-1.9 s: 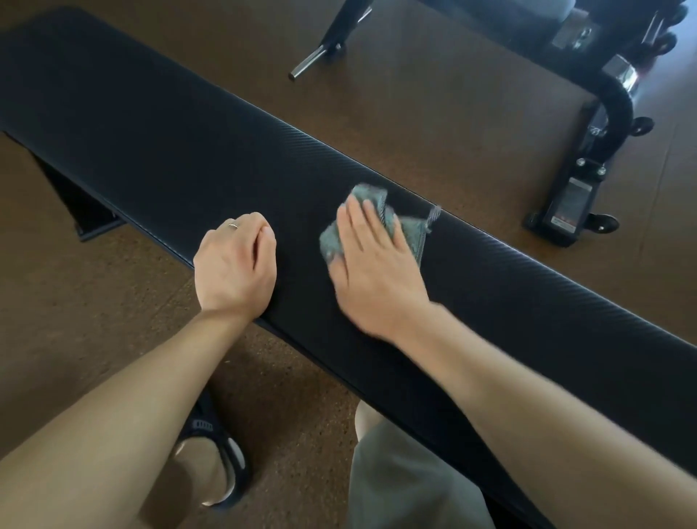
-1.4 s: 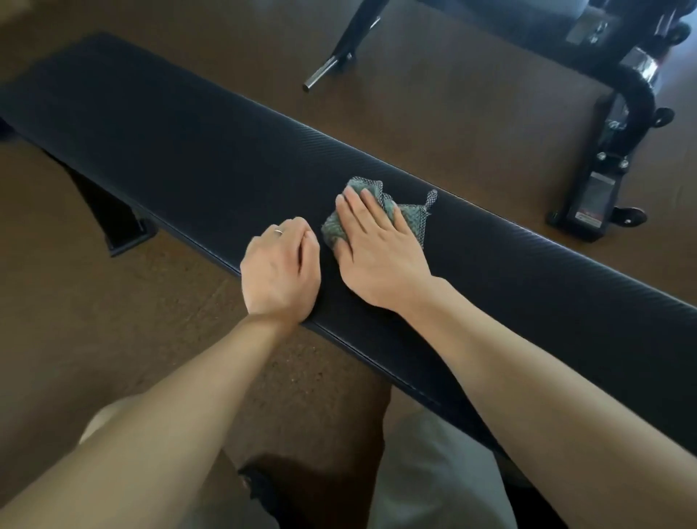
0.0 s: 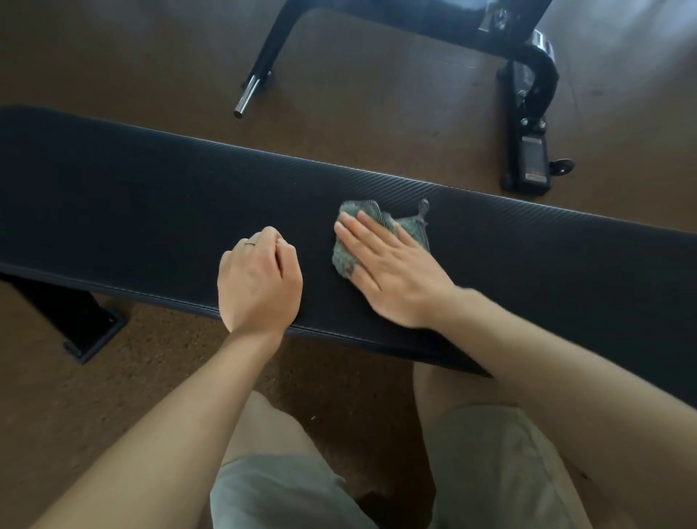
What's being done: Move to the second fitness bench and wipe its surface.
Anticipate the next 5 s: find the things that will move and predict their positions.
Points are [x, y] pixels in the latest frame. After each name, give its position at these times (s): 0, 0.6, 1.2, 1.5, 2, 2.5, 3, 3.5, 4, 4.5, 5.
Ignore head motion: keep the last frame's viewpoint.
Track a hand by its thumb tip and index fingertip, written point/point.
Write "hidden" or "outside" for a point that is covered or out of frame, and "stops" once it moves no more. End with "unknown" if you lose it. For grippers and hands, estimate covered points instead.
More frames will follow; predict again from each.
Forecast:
gray-green cleaning cloth: [379, 237] [380, 266] [409, 238] [426, 199] [348, 275] [383, 302] [203, 275] [257, 273] [267, 263] [260, 171] [258, 184]
left hand: [271, 241]/[279, 265] [273, 242]/[281, 266] [269, 245]/[277, 268] [268, 246]/[275, 267] [243, 240]/[259, 258] [190, 249]/[187, 248] [122, 265]/[103, 249] [128, 244]/[128, 235] [125, 242]/[125, 232] [127, 243]/[119, 230] [129, 243]/[116, 230]
right hand: [352, 258]/[342, 217] [352, 299]/[341, 249] [378, 260]/[378, 215] [399, 212]/[391, 178] [326, 322]/[311, 275] [392, 359]/[345, 326] [193, 330]/[153, 299] [250, 323]/[207, 292] [260, 308]/[229, 266] [239, 190]/[228, 159] [240, 206]/[221, 175]

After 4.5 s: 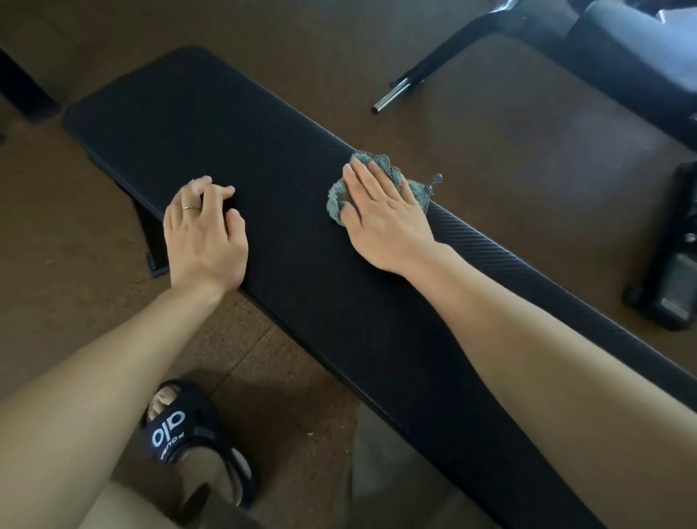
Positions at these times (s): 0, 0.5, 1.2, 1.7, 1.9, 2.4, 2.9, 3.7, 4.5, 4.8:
gray-green cleaning cloth: [376, 191] [368, 204] [417, 200] [374, 199] [363, 199] [317, 144] [311, 179] [379, 174] [219, 202] [266, 250]
left hand: [227, 211]/[226, 194] [230, 211]/[224, 193] [228, 211]/[224, 194] [228, 211]/[224, 196] [230, 212]/[225, 196] [230, 213]/[227, 197] [231, 216]/[229, 199] [229, 213]/[229, 199] [165, 129]/[172, 141] [164, 135]/[166, 143]
right hand: [347, 202]/[350, 166] [341, 220]/[338, 181] [424, 201]/[432, 175] [347, 216]/[344, 179] [332, 222]/[334, 182] [294, 162]/[286, 132] [286, 201]/[274, 165] [352, 182]/[366, 151] [184, 231]/[190, 185] [233, 285]/[246, 236]

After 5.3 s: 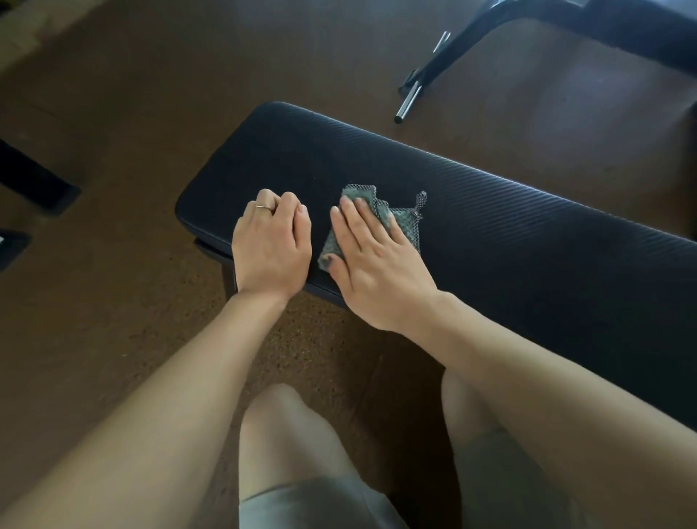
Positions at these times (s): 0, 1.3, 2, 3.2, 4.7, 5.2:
gray-green cleaning cloth: [368, 228] [360, 144] [411, 149] [314, 168] [278, 96] [249, 222]
left hand: [294, 204]/[291, 220] [292, 200]/[289, 224] [292, 201]/[289, 221] [185, 183]/[190, 185] [180, 186]/[184, 187] [147, 204]/[193, 195]
right hand: [332, 250]/[338, 205] [335, 161]/[332, 130] [400, 149]/[410, 126] [301, 199]/[281, 168] [258, 104]/[266, 108] [257, 271]/[223, 244]

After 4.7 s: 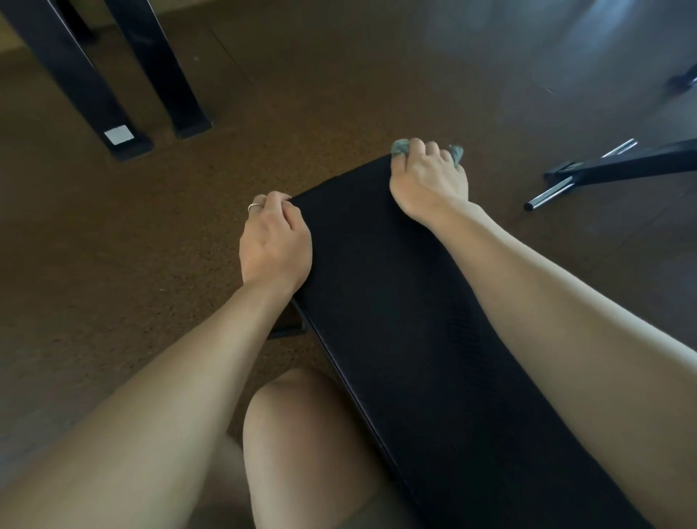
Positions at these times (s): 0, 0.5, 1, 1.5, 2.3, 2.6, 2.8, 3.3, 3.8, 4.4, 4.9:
gray-green cleaning cloth: [425, 152] [323, 278] [297, 238] [288, 233] [410, 252] [406, 345] [426, 227] [466, 227] [526, 345] [386, 366] [387, 266]
left hand: [281, 198]/[285, 196] [242, 201]/[289, 207] [235, 210]/[285, 207] [237, 231]/[278, 220] [266, 231]/[274, 217] [268, 228]/[277, 221] [265, 229]/[277, 218] [267, 232]/[272, 222] [267, 232]/[273, 217] [265, 235]/[270, 216] [265, 236]/[267, 215]
right hand: [401, 152]/[406, 155] [301, 336]/[286, 284] [276, 284]/[265, 257] [274, 283]/[257, 259] [387, 273]/[388, 227] [380, 384]/[369, 322] [401, 244]/[402, 203] [440, 248]/[435, 208] [489, 353]/[495, 298] [363, 422]/[342, 360] [370, 297]/[358, 252]

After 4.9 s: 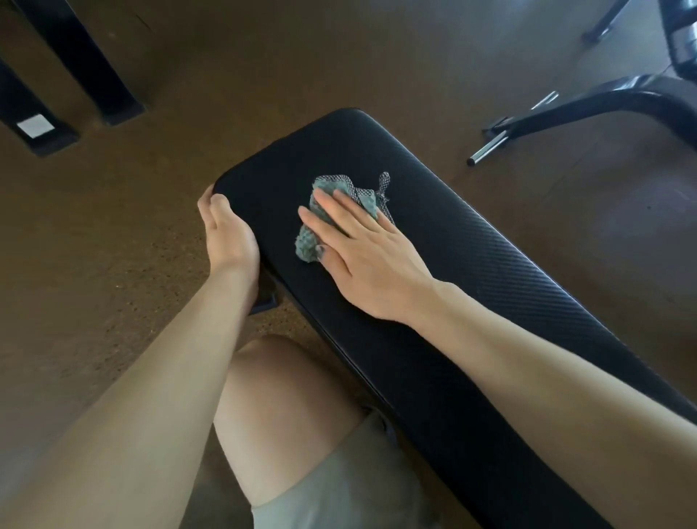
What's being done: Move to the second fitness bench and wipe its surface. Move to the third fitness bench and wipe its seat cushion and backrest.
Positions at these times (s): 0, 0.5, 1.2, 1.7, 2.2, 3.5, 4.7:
gray-green cleaning cloth: [340, 215] [447, 308] [292, 236] [462, 31] hidden hidden outside
left hand: [219, 204]/[217, 185] [220, 205]/[220, 187] [217, 173]/[251, 190] outside unknown
right hand: [328, 245]/[311, 206] [403, 323]/[419, 269] [275, 285]/[251, 237] outside/[442, 33] unknown

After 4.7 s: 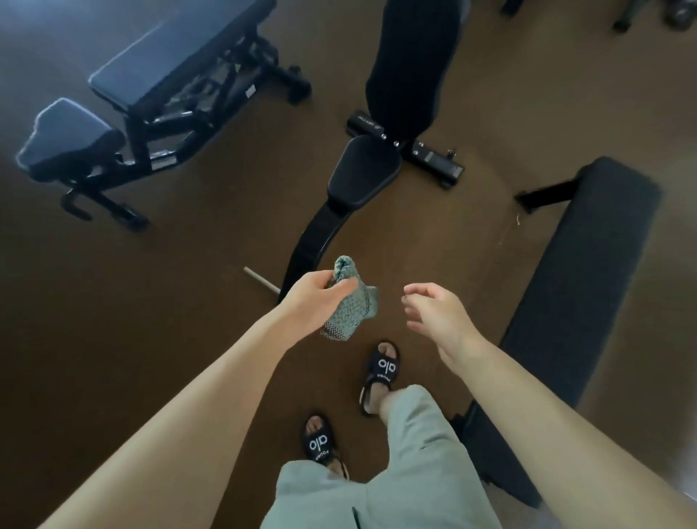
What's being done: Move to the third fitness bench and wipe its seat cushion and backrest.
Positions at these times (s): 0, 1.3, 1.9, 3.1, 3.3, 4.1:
gray-green cleaning cloth: [348, 301] [379, 146] [382, 164] [370, 147] [369, 158] [367, 166]
left hand: [356, 278]/[358, 289] [377, 151]/[373, 144] [388, 168]/[383, 159] [383, 147]/[380, 134] [383, 158]/[379, 144] [379, 169]/[378, 154]
right hand: [406, 298]/[402, 291] [405, 148]/[401, 154] [400, 150]/[396, 159] stops

